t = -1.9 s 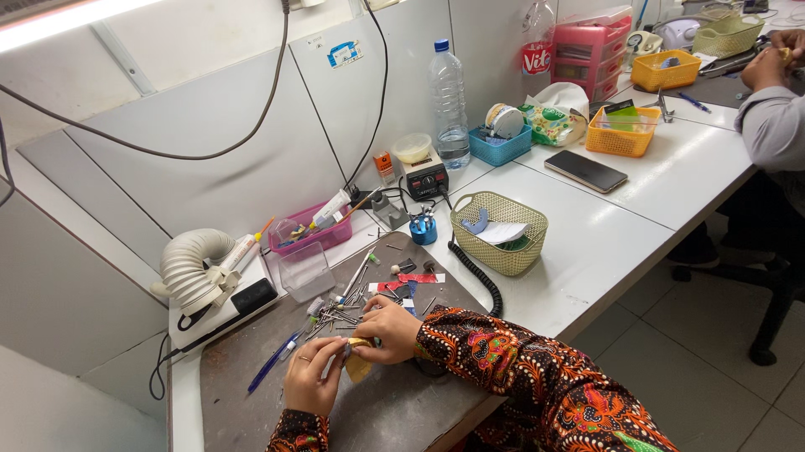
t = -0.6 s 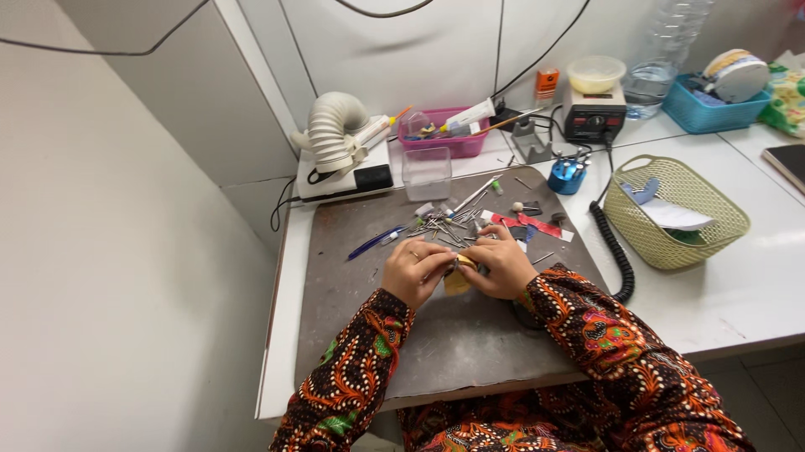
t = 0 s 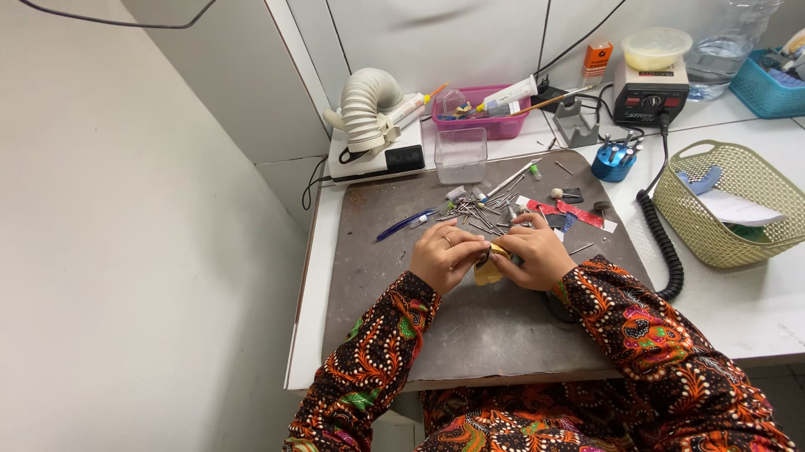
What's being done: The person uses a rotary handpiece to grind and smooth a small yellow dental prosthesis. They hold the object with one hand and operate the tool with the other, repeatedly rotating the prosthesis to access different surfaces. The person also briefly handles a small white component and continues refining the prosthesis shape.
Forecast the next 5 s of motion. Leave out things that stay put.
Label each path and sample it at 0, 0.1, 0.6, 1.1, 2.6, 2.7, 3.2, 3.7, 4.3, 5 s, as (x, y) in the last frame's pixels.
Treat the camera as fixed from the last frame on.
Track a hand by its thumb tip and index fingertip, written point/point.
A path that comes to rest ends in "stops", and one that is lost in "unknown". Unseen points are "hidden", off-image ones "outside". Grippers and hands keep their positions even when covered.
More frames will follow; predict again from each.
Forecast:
yellow dental model: (491, 265) (491, 265) (488, 275) (497, 275) (494, 275) (494, 275) (494, 277) stops
left hand: (481, 252)/(485, 243) (480, 253)/(484, 242) (475, 257)/(476, 251) (477, 258)/(479, 247) (478, 258)/(478, 248) (477, 258)/(478, 248) (478, 260)/(480, 251) (477, 256)/(476, 247) (469, 245)/(468, 243) (466, 240)/(467, 239)

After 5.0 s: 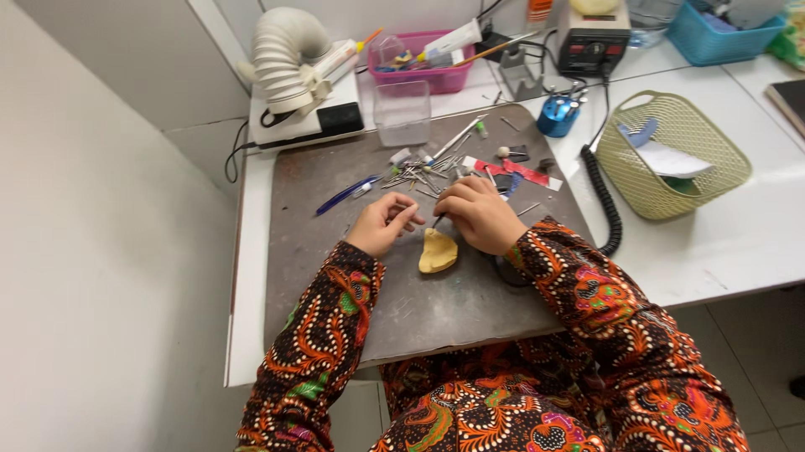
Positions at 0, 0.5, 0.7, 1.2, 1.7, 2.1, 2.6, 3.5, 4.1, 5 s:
small white dental crown: (416, 208) (430, 212) (429, 214) (435, 220) (429, 213) (424, 209) (418, 199) (414, 196) (431, 217) (441, 232)
black rotary handpiece: (501, 255) (501, 255) (501, 255) (501, 255) (501, 255) (478, 215) (487, 193) (529, 194) (506, 240) (501, 256)
small blue articulating paper piece: (438, 221) (442, 213) (442, 218) (446, 228) (443, 202) (438, 220) stops
left hand: (415, 209)/(416, 207) (423, 217)/(431, 211) (421, 218)/(431, 211) (430, 225)/(436, 217) (433, 229)/(434, 222) (423, 213)/(423, 204) (417, 205)/(418, 195) (414, 204)/(413, 189) (429, 224)/(433, 207) (437, 233)/(437, 222)
right hand: (450, 217)/(437, 212) (454, 211)/(440, 206) (457, 213)/(447, 207) (457, 223)/(446, 218) (456, 203)/(447, 190) (465, 215)/(469, 170) (497, 179)/(475, 172) (506, 181)/(521, 149) (471, 252)/(481, 222) (473, 269)/(480, 253)

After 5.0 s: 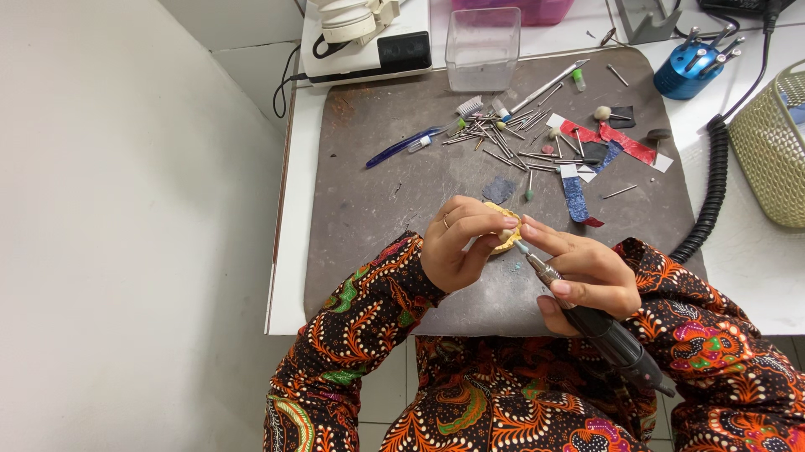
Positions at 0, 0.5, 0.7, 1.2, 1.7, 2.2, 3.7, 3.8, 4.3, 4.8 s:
small white dental crown: (508, 234) (510, 235) (511, 234) (510, 235) (510, 236) (512, 236) (499, 212) (498, 207) (514, 223) (522, 231)
black rotary handpiece: (599, 325) (596, 324) (596, 322) (599, 323) (601, 323) (603, 323) (703, 158) (695, 123) (669, 228) (674, 251)
left hand: (502, 231)/(506, 223) (501, 232)/(512, 220) (502, 230)/(511, 220) (501, 231)/(510, 221) (503, 232)/(512, 222) (502, 233)/(513, 223) (499, 221)/(499, 203) (497, 218)/(496, 198) (507, 226)/(514, 211) (513, 233)/(516, 220)
right hand: (541, 288)/(559, 282) (536, 289)/(551, 278) (537, 287)/(553, 276) (540, 285)/(555, 277) (537, 288)/(552, 278) (539, 290)/(555, 280) (608, 122)/(626, 116) (612, 121)/(608, 141) (610, 221)/(605, 217) (595, 242)/(588, 233)

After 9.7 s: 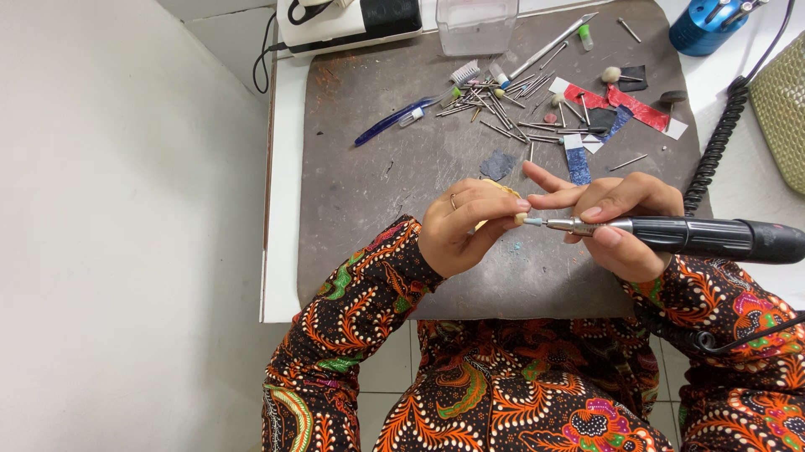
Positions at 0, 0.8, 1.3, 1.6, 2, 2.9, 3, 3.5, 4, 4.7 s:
yellow dental model: (501, 207) (501, 207) (501, 207) (501, 207) (501, 207) (501, 207) (501, 207) (505, 211) (518, 199) (528, 204)
small white dental crown: (521, 218) (520, 220) (521, 218) (520, 217) (491, 184) (494, 184) (494, 184) hidden hidden hidden
black rotary handpiece: (682, 235) (683, 231) (680, 234) (688, 224) (682, 187) (683, 189) (683, 189) (675, 187) (683, 190) (591, 209)
left hand: (517, 220)/(516, 206) (515, 221)/(518, 207) (516, 221)/(517, 208) (515, 218)/(519, 204) (485, 190)/(488, 180) (490, 189)/(495, 177) (489, 190)/(492, 180) (486, 198)/(487, 174) (486, 190)/(494, 164) (501, 222)/(490, 184)
right hand: (600, 232)/(598, 218) (603, 227)/(600, 221) (599, 231)/(594, 221) (619, 209)/(612, 203) (614, 128)/(615, 122) (610, 133)/(612, 126) (610, 133)/(612, 126) (604, 133)/(604, 126) (605, 128)/(607, 112) (520, 190)/(525, 162)

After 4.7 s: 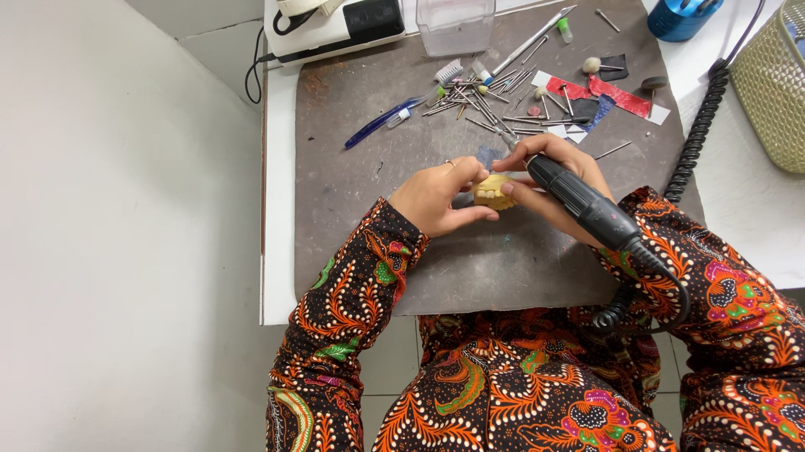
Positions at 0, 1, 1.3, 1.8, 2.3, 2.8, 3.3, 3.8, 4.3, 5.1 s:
yellow dental model: (494, 192) (517, 196) (518, 200) (526, 209) (530, 201) stops
black rotary handpiece: (576, 198) (596, 184) (586, 187) (594, 188) (594, 167) (590, 165) (587, 162) (591, 164) (601, 177) (601, 207)
left hand: (491, 217)/(477, 180) (492, 206)/(493, 198) (495, 205)/(494, 201) (507, 219)/(508, 203) (499, 207)/(522, 194) (503, 210)/(522, 197) (500, 208)/(516, 191) (503, 211)/(521, 194) (509, 215)/(515, 175) (510, 217)/(519, 194)
right hand: (506, 183)/(509, 156) (527, 158)/(532, 139) (518, 162)/(518, 147) (518, 153)/(506, 152) (532, 134)/(501, 163) (524, 140)/(495, 170) (523, 142)/(495, 177) (524, 146)/(499, 172) (525, 145)/(503, 162) (530, 170)/(529, 156)

